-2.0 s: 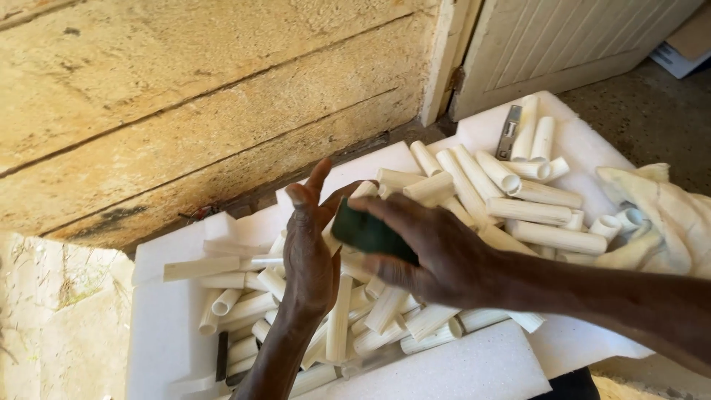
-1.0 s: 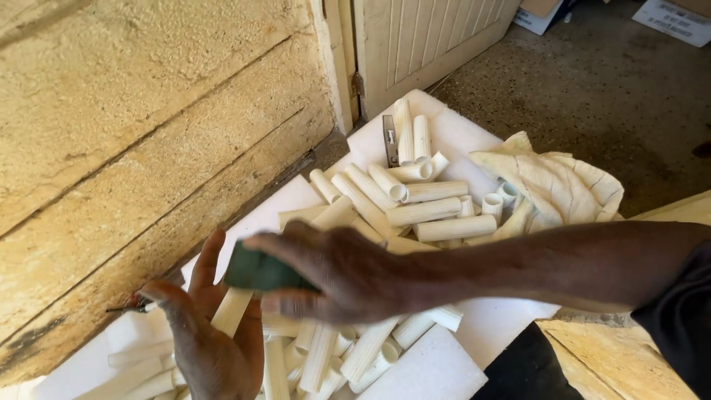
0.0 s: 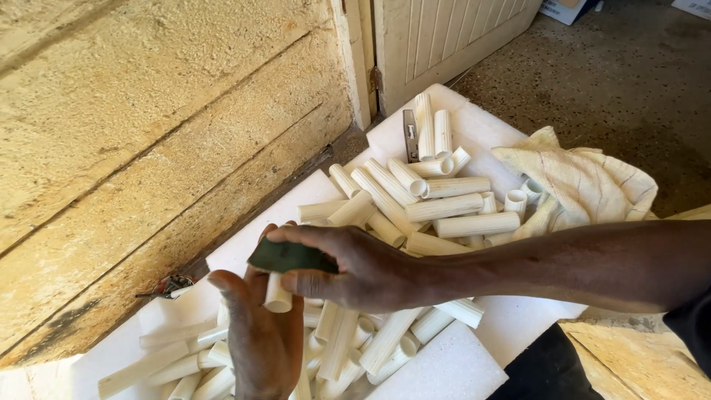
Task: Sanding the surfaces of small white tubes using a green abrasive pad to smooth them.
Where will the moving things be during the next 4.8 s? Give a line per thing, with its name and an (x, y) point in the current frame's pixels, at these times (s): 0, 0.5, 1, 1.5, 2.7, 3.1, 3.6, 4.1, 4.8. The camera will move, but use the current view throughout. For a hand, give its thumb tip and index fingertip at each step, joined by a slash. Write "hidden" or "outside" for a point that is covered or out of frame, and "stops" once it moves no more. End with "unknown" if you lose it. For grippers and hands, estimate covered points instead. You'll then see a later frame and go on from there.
green abrasive pad: (289, 258) (296, 238) (282, 260) (280, 251) (304, 248) (285, 246) (277, 244) (293, 226) (292, 282)
small white ribbed tube: (281, 284) (292, 255) (260, 276) (275, 277) (264, 271) (269, 263) (274, 273) (266, 275) (278, 301)
left hand: (209, 284)/(277, 231) (286, 270)/(285, 214) (234, 272)/(247, 227) (256, 279)/(247, 219) (296, 279)/(257, 219) (242, 269)/(257, 217) (279, 291)/(249, 216) (237, 316)/(242, 218) (286, 324)/(260, 220)
right hand: (290, 282)/(268, 236) (293, 240)/(273, 231) (290, 290)/(257, 249) (291, 272)/(261, 254) (297, 247)/(273, 243) (290, 267)/(274, 247) (298, 265)/(269, 241) (294, 239)/(275, 225) (299, 301)/(262, 273)

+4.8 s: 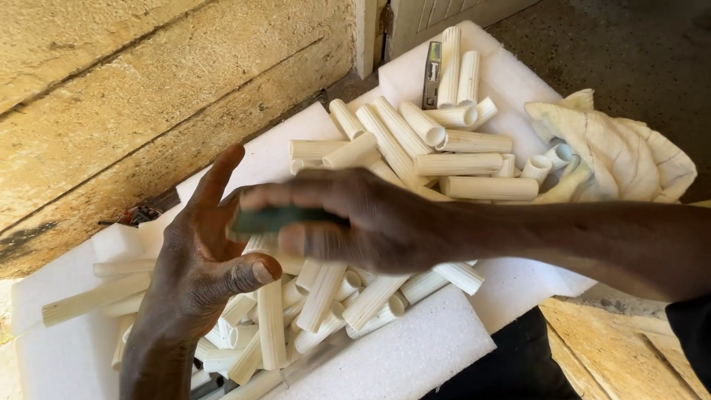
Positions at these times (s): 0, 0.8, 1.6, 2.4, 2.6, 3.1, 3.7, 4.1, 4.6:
green abrasive pad: (280, 220) (305, 187) (277, 213) (297, 192) (296, 240) (293, 213) (294, 239) (303, 172) (315, 184)
small white ribbed tube: (259, 241) (263, 201) (275, 244) (268, 231) (266, 238) (293, 238) (265, 230) (224, 209) outside
left hand: (268, 267)/(244, 146) (268, 237)/(226, 134) (301, 290)/(211, 138) (283, 286)/(228, 131) (293, 296)/(227, 140) (316, 283)/(246, 138) (296, 287)/(236, 135) (222, 231)/(191, 134) outside
right hand: (288, 242)/(243, 205) (295, 163)/(262, 169) (294, 224)/(255, 211) (295, 221)/(270, 197) (299, 274)/(256, 234) (300, 233)/(259, 204) (307, 272)/(261, 246) (298, 192)/(274, 168) (310, 209)/(290, 186)

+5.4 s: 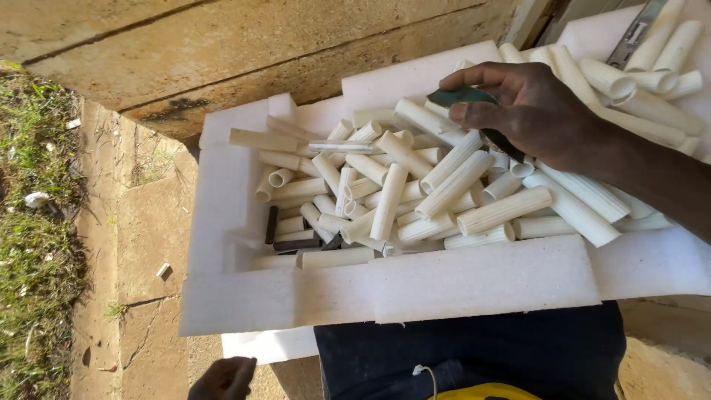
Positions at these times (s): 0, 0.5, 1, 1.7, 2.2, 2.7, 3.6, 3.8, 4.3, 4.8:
green abrasive pad: (464, 99) (470, 92) (467, 94) (476, 75) (482, 81) (439, 147) (456, 110) (455, 109) (462, 98) (429, 160)
small white ribbed tube: (389, 201) (389, 201) (389, 201) (374, 196) (415, 133) (427, 118) (408, 138) (407, 137) (411, 136) (413, 127)
right hand: (452, 117)/(440, 97) (452, 108)/(441, 85) (453, 109)/(440, 86) (468, 91)/(445, 74) (475, 96)/(453, 58) (433, 168)/(419, 106) (442, 134)/(441, 81) (440, 137)/(432, 88) (450, 132)/(437, 85) (425, 176)/(416, 117)

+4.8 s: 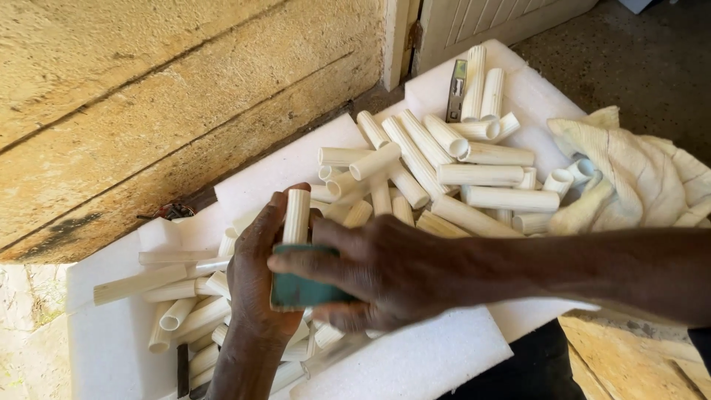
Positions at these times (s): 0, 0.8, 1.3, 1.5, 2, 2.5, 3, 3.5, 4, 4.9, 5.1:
green abrasive pad: (309, 283) (322, 215) (317, 244) (313, 235) (312, 276) (318, 197) (307, 267) (311, 239) (300, 288) (302, 260) (299, 288)
small white ribbed tube: (294, 231) (296, 252) (291, 250) (291, 256) (293, 250) (286, 242) (292, 230) (283, 243) (288, 234) (284, 242) (284, 239)
left hand: (272, 198)/(299, 208) (274, 196)/(301, 212) (294, 212)/(308, 199) (310, 245)/(290, 198) (274, 194)/(304, 216) (285, 220)/(302, 208) (281, 205)/(304, 195) (274, 201)/(302, 195) (271, 203)/(299, 199) (281, 207)/(286, 218) (276, 209)/(297, 204)
right hand: (311, 298)/(279, 245) (317, 253)/(287, 205) (319, 265)/(288, 208) (313, 268)/(290, 210) (316, 294)/(282, 235) (312, 232)/(294, 187) (310, 291)/(280, 233) (311, 276)/(280, 214) (302, 305)/(273, 250) (305, 291)/(276, 230) (308, 312)/(273, 253)

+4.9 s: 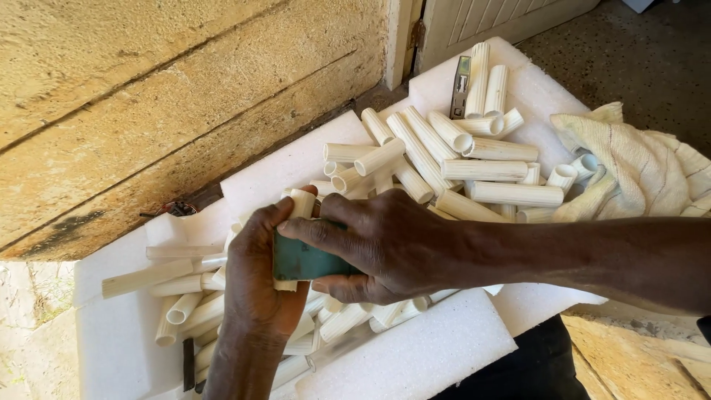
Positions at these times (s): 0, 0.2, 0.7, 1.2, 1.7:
green abrasive pad: (311, 257) (308, 285) (316, 186) (304, 274) (306, 228)
left hand: (289, 204)/(293, 215) (284, 206)/(305, 201) (263, 192)/(290, 205) (274, 195)/(296, 181) (277, 198)/(299, 188)
right hand: (314, 288)/(285, 226) (316, 308)/(282, 250) (316, 230)/(298, 168) (317, 299)/(287, 236) (315, 265)/(289, 206)

